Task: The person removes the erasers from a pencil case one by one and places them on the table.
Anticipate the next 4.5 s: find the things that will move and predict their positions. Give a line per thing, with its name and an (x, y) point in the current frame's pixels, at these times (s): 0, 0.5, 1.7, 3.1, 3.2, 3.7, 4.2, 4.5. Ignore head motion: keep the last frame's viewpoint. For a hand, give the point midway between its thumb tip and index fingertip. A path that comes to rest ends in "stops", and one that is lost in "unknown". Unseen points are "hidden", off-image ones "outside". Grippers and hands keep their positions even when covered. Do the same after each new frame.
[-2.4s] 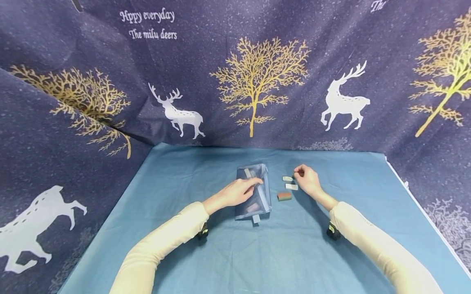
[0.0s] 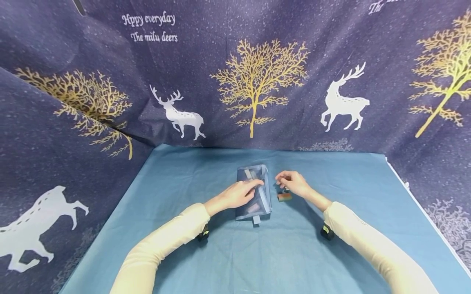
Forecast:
right hand: (277, 179) (271, 188) (262, 197) (252, 202) (251, 201) (249, 202) (252, 199) (256, 204)

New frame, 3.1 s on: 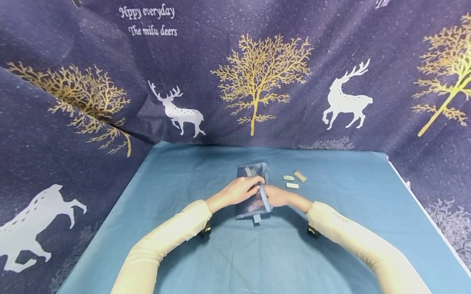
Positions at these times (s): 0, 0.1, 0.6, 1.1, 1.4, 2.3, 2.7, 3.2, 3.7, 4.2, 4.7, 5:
right hand: (253, 201) (251, 200) (250, 201) (253, 198) (257, 203) (256, 205) (256, 204) (258, 203) (262, 201) (266, 199) stops

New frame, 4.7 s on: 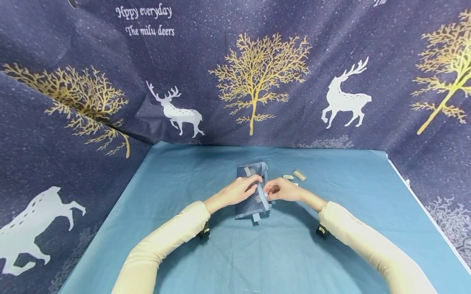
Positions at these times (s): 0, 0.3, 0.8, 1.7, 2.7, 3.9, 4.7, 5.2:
pink and white eraser: (263, 196) (265, 195) (268, 193) (272, 193) (277, 193) (284, 192) (290, 192) (292, 193)
right hand: (265, 197) (266, 196) (270, 194) (275, 194) (279, 194) (287, 193) (293, 193) (295, 195)

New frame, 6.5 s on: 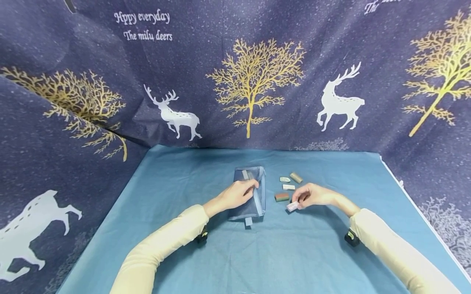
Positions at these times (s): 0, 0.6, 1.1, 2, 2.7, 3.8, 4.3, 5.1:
right hand: (296, 206) (296, 206) (293, 202) (288, 191) (278, 190) (264, 188) (262, 189) (258, 190)

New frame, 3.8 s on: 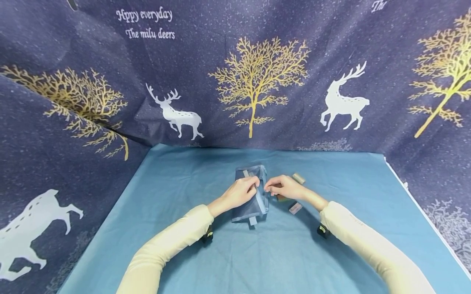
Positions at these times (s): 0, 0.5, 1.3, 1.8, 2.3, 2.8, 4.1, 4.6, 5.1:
right hand: (266, 189) (265, 190) (260, 191) stops

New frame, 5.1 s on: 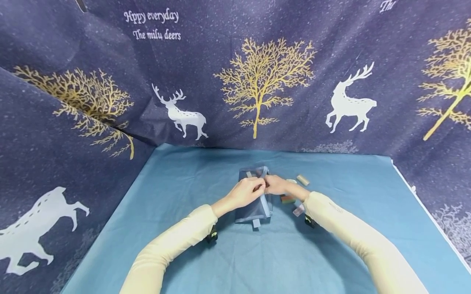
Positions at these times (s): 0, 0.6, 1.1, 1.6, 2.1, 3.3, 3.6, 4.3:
right hand: (262, 191) (264, 192) (263, 193) (264, 194) (265, 194) (267, 193) (267, 192) (271, 190)

